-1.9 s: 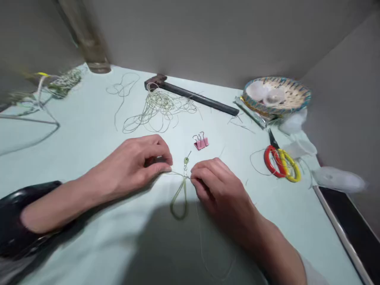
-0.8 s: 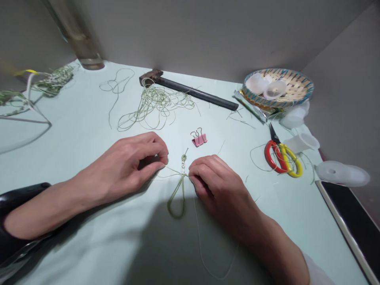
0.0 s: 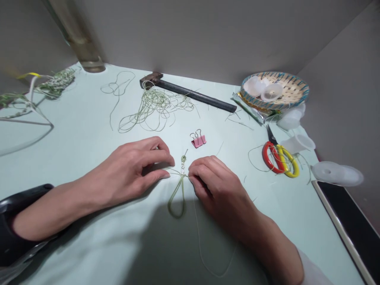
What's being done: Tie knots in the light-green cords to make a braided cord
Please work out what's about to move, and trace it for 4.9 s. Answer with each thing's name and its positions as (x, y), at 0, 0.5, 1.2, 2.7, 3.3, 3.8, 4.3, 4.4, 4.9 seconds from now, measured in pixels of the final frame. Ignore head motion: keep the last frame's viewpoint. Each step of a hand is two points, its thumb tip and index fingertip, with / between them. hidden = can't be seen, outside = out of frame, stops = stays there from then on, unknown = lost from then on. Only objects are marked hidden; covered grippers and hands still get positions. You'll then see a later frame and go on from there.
light-green braided cord with loose strands: (182, 173) (182, 172) (183, 170) (173, 171) (181, 190) (178, 192) (177, 203) (176, 185) (174, 174)
left hand: (170, 171)/(174, 167) (174, 167)/(175, 173) (174, 168)/(178, 171) (167, 170)/(163, 168) (85, 209)/(91, 217) unknown
right hand: (196, 176)/(190, 183) (194, 176)/(189, 183) (192, 175)/(190, 177) (190, 189)/(193, 180) outside outside (301, 269)/(292, 281) (296, 230)/(284, 237) (221, 235)/(206, 240)

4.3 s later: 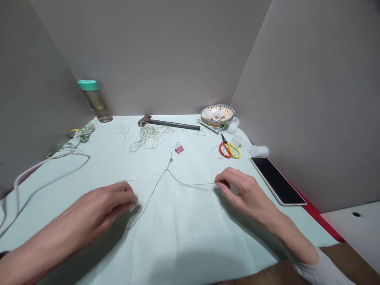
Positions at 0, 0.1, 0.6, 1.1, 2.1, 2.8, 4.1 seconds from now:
left hand: (136, 195)/(139, 204) (141, 184)/(144, 190) (159, 172)/(157, 176) (161, 167)/(160, 171) (163, 169)/(166, 168) (168, 167)/(165, 169) (164, 166)/(164, 167)
right hand: (221, 183)/(219, 188) (221, 172)/(218, 177) (196, 191)/(188, 194) (189, 185)/(186, 185) (204, 186)/(200, 188) (196, 183)/(202, 186) (163, 148)/(167, 147)

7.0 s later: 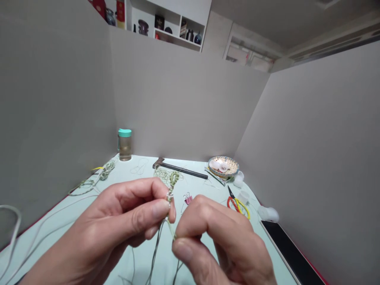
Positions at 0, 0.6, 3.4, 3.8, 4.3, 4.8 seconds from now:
light-green braided cord with loose strands: (170, 195) (169, 192) (167, 190) (165, 190) (171, 197) (174, 206)
left hand: (174, 199)/(163, 221) (171, 195)/(172, 214) (164, 193)/(161, 215) (161, 192)/(162, 211) (165, 203)/(155, 233) (170, 203)/(164, 219)
right hand: (174, 237)/(190, 263) (183, 225)/(180, 235) (197, 219)/(186, 236) (198, 234)/(189, 239) (172, 207)/(174, 205) (176, 193)/(180, 205)

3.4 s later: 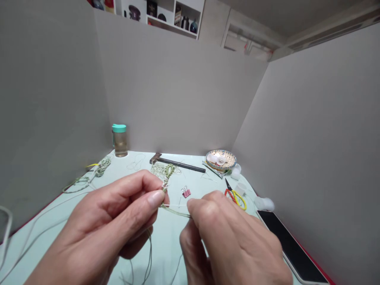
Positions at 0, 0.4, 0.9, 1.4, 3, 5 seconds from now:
light-green braided cord with loose strands: (165, 187) (164, 187) (170, 195) (174, 205) (174, 199) (179, 207)
left hand: (162, 191)/(160, 214) (160, 190)/(161, 210) (163, 202)/(154, 234) (169, 202)/(164, 218) (152, 201)/(159, 204) (159, 212)/(160, 228)
right hand: (199, 216)/(188, 236) (199, 231)/(191, 238) (172, 206)/(174, 204) (176, 191)/(181, 204) (181, 180)/(178, 195) (168, 223)/(173, 194)

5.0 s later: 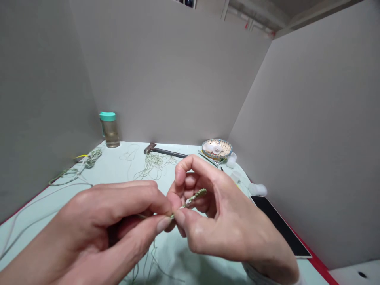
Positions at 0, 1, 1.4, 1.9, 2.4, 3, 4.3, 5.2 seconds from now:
light-green braided cord with loose strands: (186, 203) (182, 189) (183, 187) (180, 189) (177, 189) (179, 199) (169, 192) (169, 187)
left hand: (165, 211)/(167, 229) (180, 199)/(191, 222) (182, 203)/(201, 225) (177, 196)/(185, 226) (166, 201)/(165, 217) (178, 204)/(172, 221) (173, 206)/(168, 232) (172, 200)/(169, 223)
right hand: (175, 222)/(180, 190) (170, 233)/(182, 207) (183, 211)/(194, 224) (192, 204)/(199, 222) (191, 208)/(196, 228) (190, 183)/(188, 193) (174, 216)/(189, 228) (177, 219)/(189, 228)

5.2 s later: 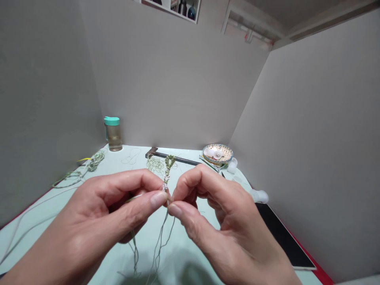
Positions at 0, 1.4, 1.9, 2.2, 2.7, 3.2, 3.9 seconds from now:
light-green braided cord with loose strands: (166, 181) (180, 201) (181, 195) (180, 197) (178, 198) (181, 203) (181, 208)
right hand: (172, 210)/(182, 218) (176, 192)/(183, 203) (168, 220)/(179, 206) (170, 212)/(174, 201) (165, 214)/(175, 196) (179, 201)/(187, 202) (180, 204)/(192, 208)

